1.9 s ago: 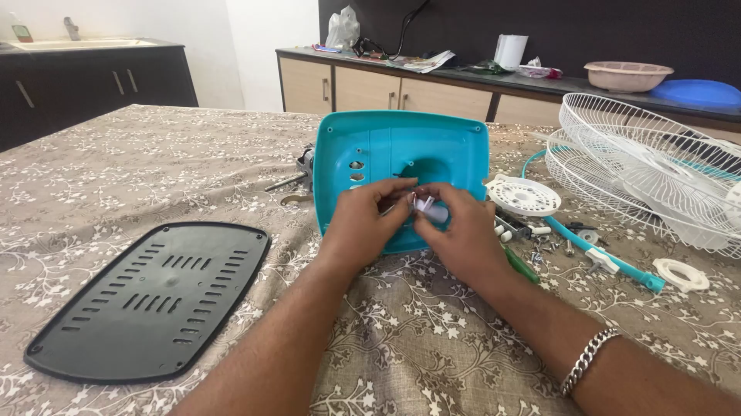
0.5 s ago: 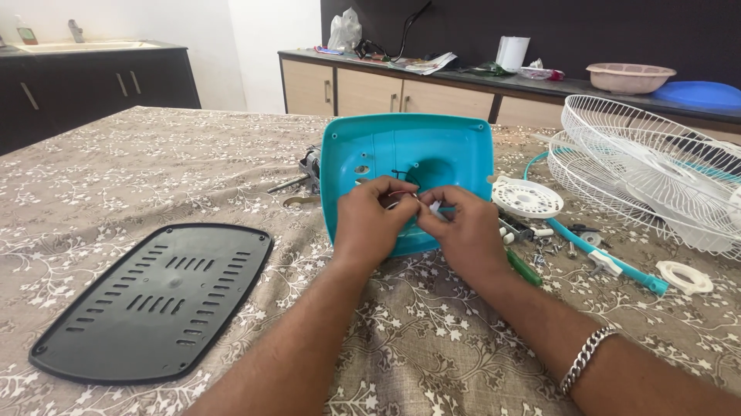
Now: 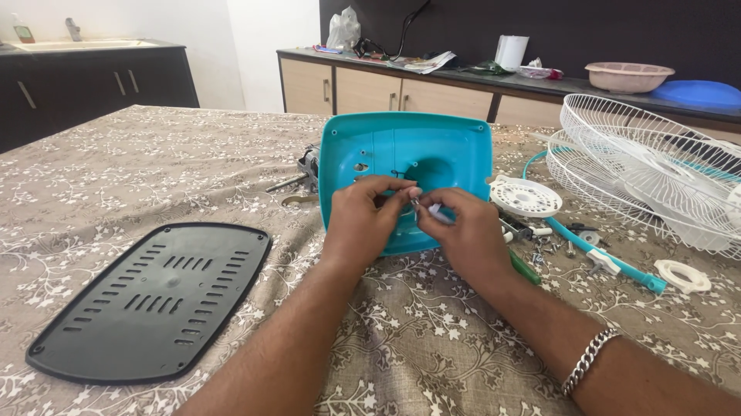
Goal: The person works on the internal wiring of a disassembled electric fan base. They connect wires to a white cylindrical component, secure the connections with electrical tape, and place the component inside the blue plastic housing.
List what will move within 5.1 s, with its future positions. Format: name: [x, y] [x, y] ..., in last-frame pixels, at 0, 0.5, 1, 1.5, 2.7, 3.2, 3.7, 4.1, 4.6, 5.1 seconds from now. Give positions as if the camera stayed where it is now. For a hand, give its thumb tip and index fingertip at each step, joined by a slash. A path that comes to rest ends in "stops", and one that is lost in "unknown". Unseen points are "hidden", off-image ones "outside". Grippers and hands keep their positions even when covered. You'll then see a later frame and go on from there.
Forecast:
white cylindrical capacitor with leads: [439, 213] [445, 212] [433, 221] [429, 222] [428, 222] [450, 195] [479, 196] [501, 184] [465, 208] [462, 245]
left hand: [411, 192]/[412, 184] [409, 191]/[408, 187] [408, 194]/[408, 189] [409, 206]/[412, 186] [412, 211]/[415, 170] [402, 201]/[405, 195] [404, 192]/[399, 192] [419, 198]/[407, 196] [411, 199]/[413, 186] [397, 200]/[401, 185]
right hand: [419, 212]/[425, 201] [422, 203]/[419, 193] [424, 204]/[422, 194] [433, 195]/[424, 197] [431, 198]/[428, 195] [457, 189]/[447, 194] [498, 166]/[482, 154] [526, 154]/[511, 152] [435, 208]/[432, 196] [449, 191]/[443, 187]

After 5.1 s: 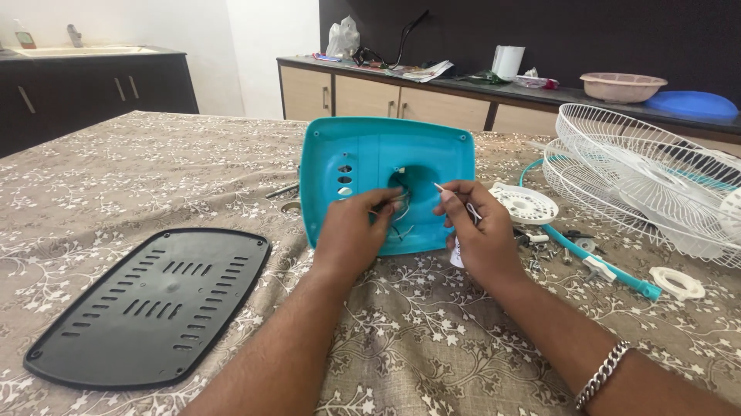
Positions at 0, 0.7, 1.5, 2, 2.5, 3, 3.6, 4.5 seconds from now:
white cylindrical capacitor with leads: [459, 252] [469, 270] [464, 235] [473, 232] [473, 233] [473, 237] [489, 230] [482, 233]
left hand: [394, 207]/[398, 192] [417, 219]/[420, 207] [416, 229]/[412, 217] [399, 216]/[398, 203] [425, 228]/[423, 207] [424, 218]/[419, 214] [412, 173]/[411, 177] [432, 224]/[432, 220]
right hand: [446, 198]/[440, 194] [438, 216]/[433, 218] [433, 227]/[430, 221] [443, 225]/[444, 220] [441, 227]/[439, 223] [437, 228]/[433, 218] [455, 217]/[451, 212] [447, 228]/[445, 221]

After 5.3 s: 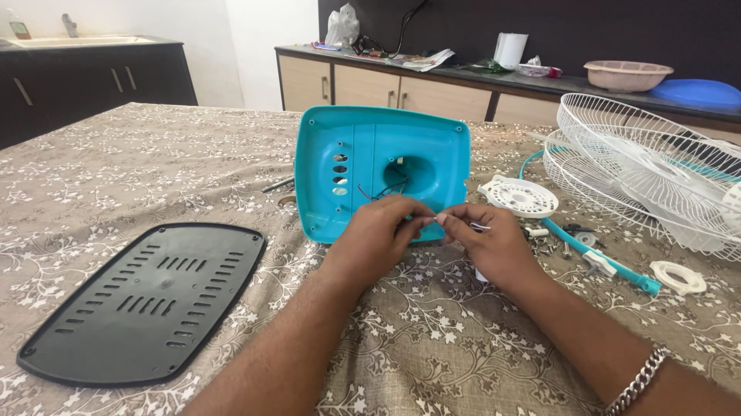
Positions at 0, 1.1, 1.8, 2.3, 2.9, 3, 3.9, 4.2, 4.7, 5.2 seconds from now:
white cylindrical capacitor with leads: [480, 274] [477, 275] [479, 277] [480, 275] [465, 229] [463, 227] [469, 230] [481, 277] [461, 231] [478, 280]
left hand: [426, 221]/[428, 213] [423, 224]/[417, 221] [422, 226]/[417, 222] [421, 233]/[418, 218] [419, 211]/[421, 223] [418, 206]/[422, 217] [418, 214]/[421, 221] [423, 230]/[423, 210] [419, 215]/[422, 225] [422, 224]/[419, 224]

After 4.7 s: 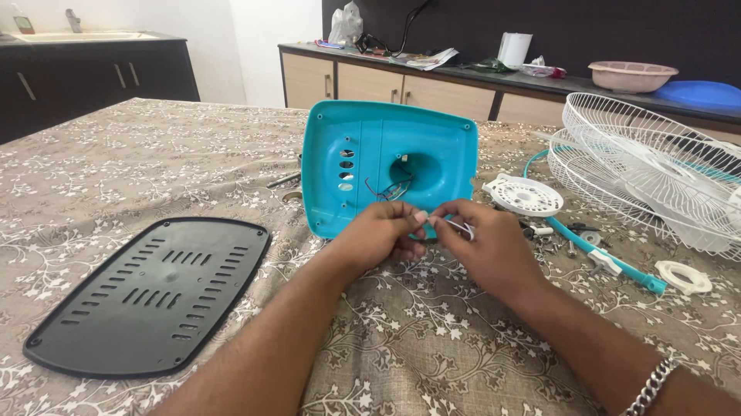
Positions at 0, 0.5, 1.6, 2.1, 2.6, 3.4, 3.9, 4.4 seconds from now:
white cylindrical capacitor with leads: [465, 231] [481, 281] [467, 231] [464, 232] [485, 282] [463, 232] [457, 249] [453, 256]
left hand: [423, 215]/[426, 225] [426, 224]/[423, 224] [423, 216]/[425, 223] [416, 226]/[414, 226] [422, 232]/[422, 227] [384, 152]/[386, 167] unknown
right hand: [440, 227]/[442, 219] [439, 221]/[432, 234] [440, 226]/[438, 222] [439, 228]/[434, 223] [443, 223]/[434, 232] [439, 218]/[439, 213] [437, 251]/[439, 213] [430, 235]/[445, 212]

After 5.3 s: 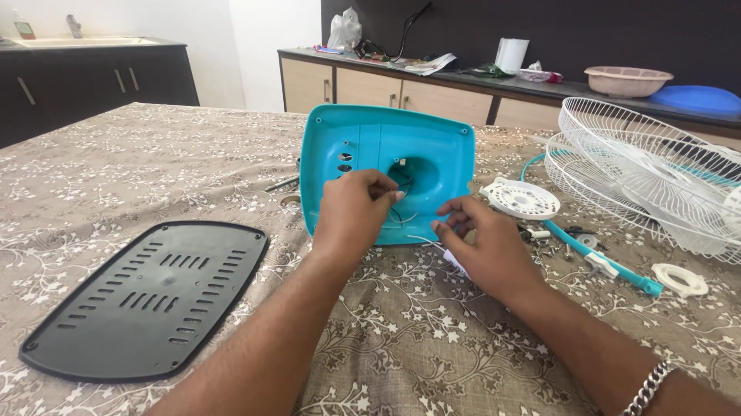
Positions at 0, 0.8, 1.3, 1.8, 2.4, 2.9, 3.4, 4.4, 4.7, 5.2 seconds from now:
left hand: [396, 197]/[391, 190] [395, 199]/[394, 198] [397, 209]/[397, 200] [394, 213]/[391, 206] [395, 211]/[395, 197] [396, 205]/[398, 213] [393, 209]/[396, 201] [390, 211]/[388, 214] [392, 215]/[390, 208] [390, 209]/[390, 208]
right hand: [434, 227]/[442, 214] [412, 202]/[404, 199] [407, 208]/[401, 203] [408, 207]/[403, 206] [414, 205]/[403, 209] [407, 210]/[401, 208] [414, 204]/[405, 209] [405, 213]/[397, 210] stops

